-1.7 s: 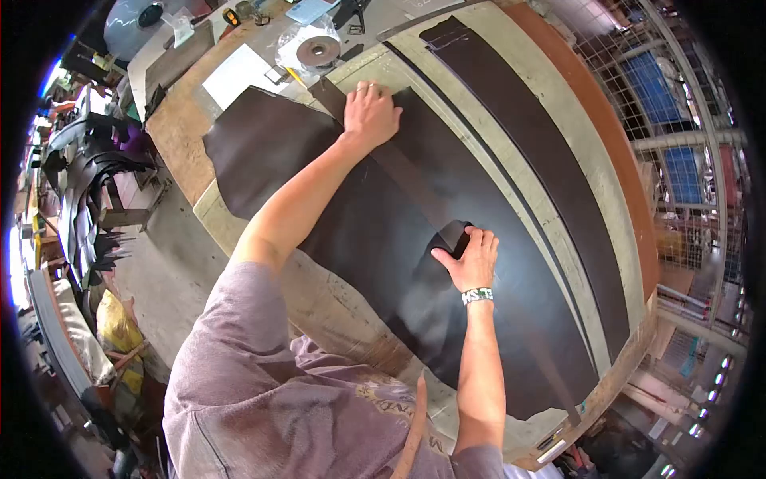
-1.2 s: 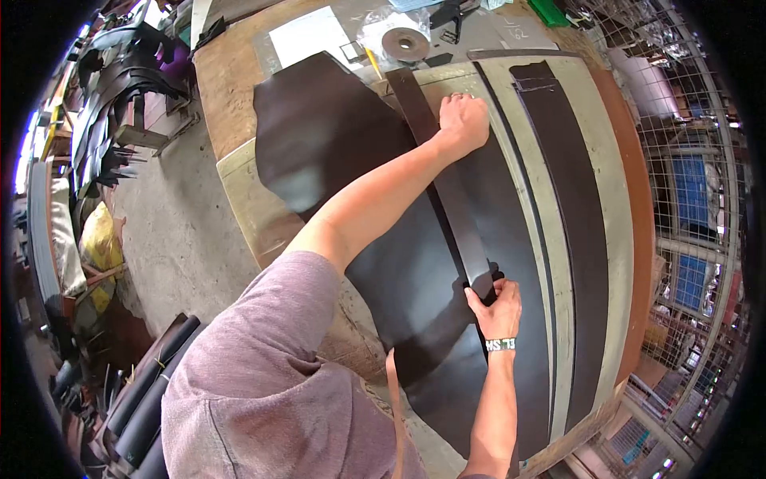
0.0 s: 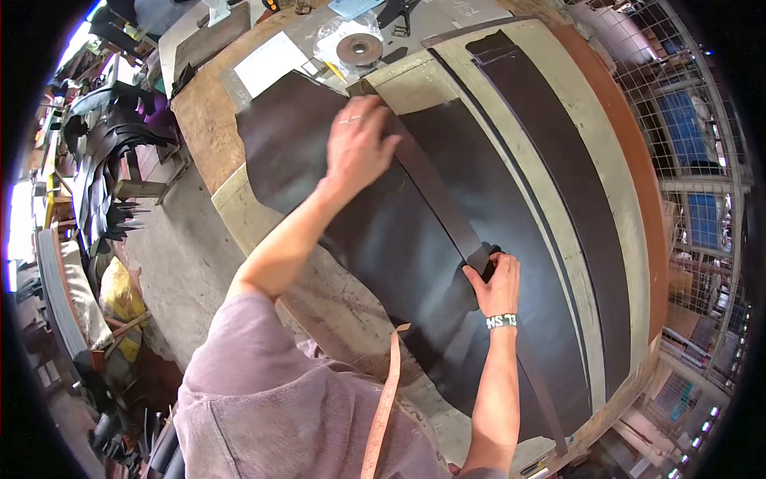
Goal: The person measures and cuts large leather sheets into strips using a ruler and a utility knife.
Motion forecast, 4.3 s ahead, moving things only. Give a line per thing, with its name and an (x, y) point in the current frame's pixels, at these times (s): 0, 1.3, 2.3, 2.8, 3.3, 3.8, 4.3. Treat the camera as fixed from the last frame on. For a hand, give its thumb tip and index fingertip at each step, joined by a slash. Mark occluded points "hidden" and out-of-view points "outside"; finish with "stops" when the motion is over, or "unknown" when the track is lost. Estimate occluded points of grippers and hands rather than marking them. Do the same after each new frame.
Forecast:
large dark leather sheet: (431, 245) (431, 245) (446, 277) (450, 273) (445, 261) (445, 265) (448, 270)
long metal ruler: (461, 236) (485, 240) stops
left hand: (396, 139)/(384, 108) (276, 192)/(237, 177) (271, 187)/(270, 190) (269, 190)/(265, 198) stops
right hand: (468, 269)/(494, 259) (454, 384)/(484, 378) (438, 391)/(475, 388) unknown

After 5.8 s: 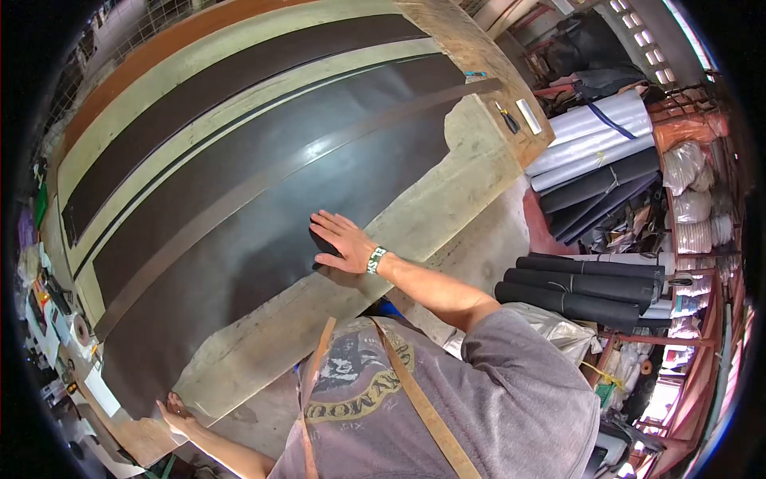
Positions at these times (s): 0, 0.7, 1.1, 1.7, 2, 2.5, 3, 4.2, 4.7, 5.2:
large dark leather sheet: (285, 204) (300, 195) (309, 225) (321, 228) (316, 229) (258, 233) (258, 233) (258, 233) (258, 233) (202, 257)
long metal ruler: (266, 177) (266, 177) (266, 177) (266, 177) (266, 177) (266, 177) (266, 177) (266, 177) (169, 254) (182, 237)
teal utility knife: (475, 74) (475, 74) (475, 74) (475, 74) (475, 74) (477, 73) hidden (464, 146) stops
left hand: (156, 397)/(165, 395) (273, 281)/(280, 286) (291, 258)/(300, 267) (314, 237)/(320, 249) (311, 242)/(316, 257) (404, 124)/(380, 101) (409, 121)/(379, 109) (147, 312)/(124, 330) (117, 297)/(102, 308) (108, 248)/(108, 255)
right hand: (319, 257)/(315, 223) (453, 64)/(455, 64) (451, 64)/(457, 71) (459, 65)/(465, 70) (469, 67)/(471, 68) (481, 76)/(478, 70) (479, 59)/(478, 56) (272, 215)/(260, 197) (197, 244)/(183, 223) (187, 249)/(179, 226)

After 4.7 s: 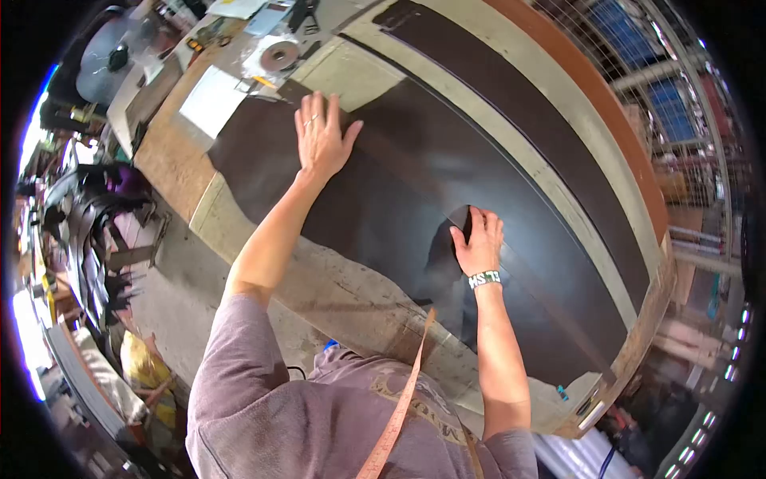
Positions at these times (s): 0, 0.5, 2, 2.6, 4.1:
large dark leather sheet: (419, 222) (430, 222) (452, 234) (452, 234) (427, 226)
long metal ruler: (440, 200) (437, 217) (482, 231) stops
left hand: (357, 122)/(335, 98) (400, 87)/(391, 87) (500, 257)/(513, 226) (553, 324)/(563, 301) (263, 159)/(216, 177)
right hand: (455, 229)/(474, 207) (448, 218)/(468, 201) (534, 390)/(541, 386) (561, 402)/(564, 399) (558, 400)/(562, 387)

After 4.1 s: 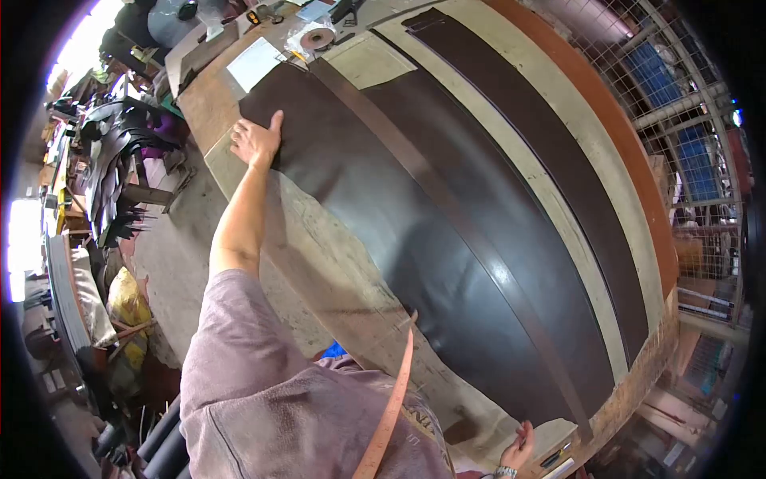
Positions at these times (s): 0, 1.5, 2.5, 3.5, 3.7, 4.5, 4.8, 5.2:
teal utility knife: hidden hidden (509, 470) (524, 440) (559, 312) (390, 78) (386, 73) (412, 102)
left hand: (280, 114)/(238, 121) (245, 107)/(236, 116) (487, 158)/(462, 118) (422, 167)/(399, 129) (393, 141)/(360, 104) (394, 148)/(359, 108) (397, 154)/(359, 108) (398, 156)/(358, 107)
right hand: (520, 435)/(527, 422) (503, 447)/(513, 430) (513, 454)/(518, 443) (523, 429)/(514, 424) (551, 290)/(536, 288) (359, 79)/(366, 85) (358, 86)/(364, 85) (387, 114)/(392, 113)

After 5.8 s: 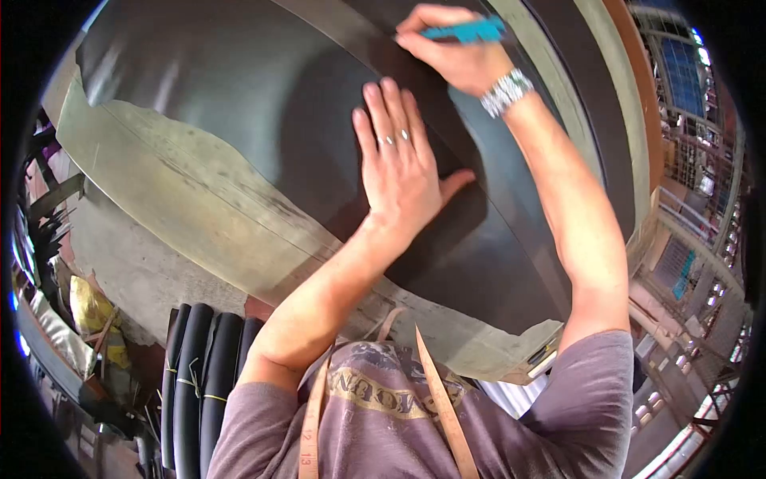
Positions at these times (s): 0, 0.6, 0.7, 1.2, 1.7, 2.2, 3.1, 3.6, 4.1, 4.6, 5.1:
large dark leather sheet: (353, 96) (353, 96) (353, 96) (353, 96) (353, 96) (353, 96) (353, 96) (353, 96) (353, 96) (353, 96) (290, 37)
teal utility knife: (461, 31) (576, 262) (579, 260) (583, 282) (585, 298) (587, 310) (595, 305) (591, 312) stops
left hand: (465, 171)/(401, 87) (461, 167)/(411, 102) (520, 242)/(509, 209) (548, 293)/(543, 279) (564, 321)/(562, 314) (565, 317)/(562, 311) (565, 323)/(563, 312) (547, 334)/(560, 312) (359, 216)/(340, 169) (335, 231)/(325, 167) unknown
right hand: (401, 38)/(407, 33) (553, 255)/(555, 248) (555, 256)/(556, 248) (566, 281)/(566, 273) (573, 308)/(574, 300) (576, 313)/(577, 309) (591, 308)/(594, 306) (577, 363)/(580, 358) (501, 387)/(508, 379) (414, 365)/(421, 352) (202, 214)/(225, 199)

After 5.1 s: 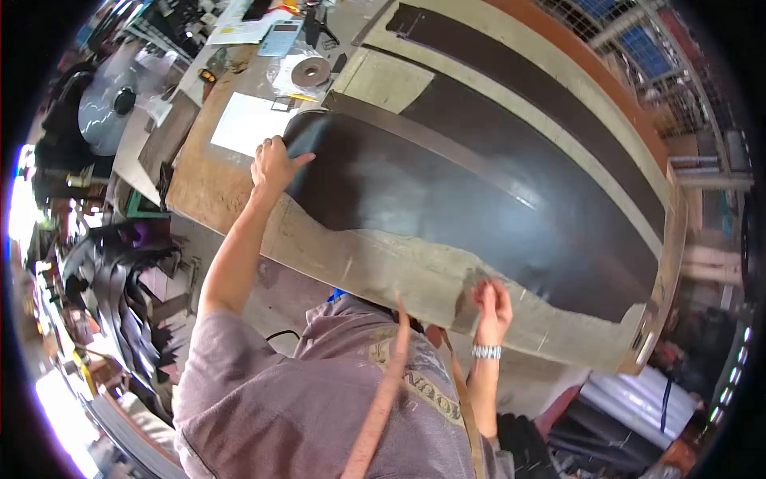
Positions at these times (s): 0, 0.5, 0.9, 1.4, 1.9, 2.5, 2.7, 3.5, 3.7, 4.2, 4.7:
large dark leather sheet: (461, 186) (512, 216) (489, 219) (505, 231) (498, 234) (509, 219) (512, 218) (580, 254) (580, 254) (578, 261) (589, 273)
left hand: (309, 158)/(281, 147) (341, 243)/(351, 211) (350, 106)/(331, 96) (443, 99)/(424, 95) (432, 88)/(413, 87) (412, 144)/(415, 107) (387, 268)/(414, 211) (453, 284)/(468, 249) (537, 301)/(534, 276) (539, 286)/(510, 293) (515, 270)/(496, 279)
right hand: (490, 287)/(490, 280) (387, 203)/(377, 214) (478, 253)/(492, 271) (476, 247)/(464, 259) (464, 247)/(451, 256) (465, 248)/(452, 259) (465, 247)/(455, 258) (573, 368)/(567, 366) (595, 366)/(591, 363) (652, 350)/(649, 348) (652, 275)/(649, 277)

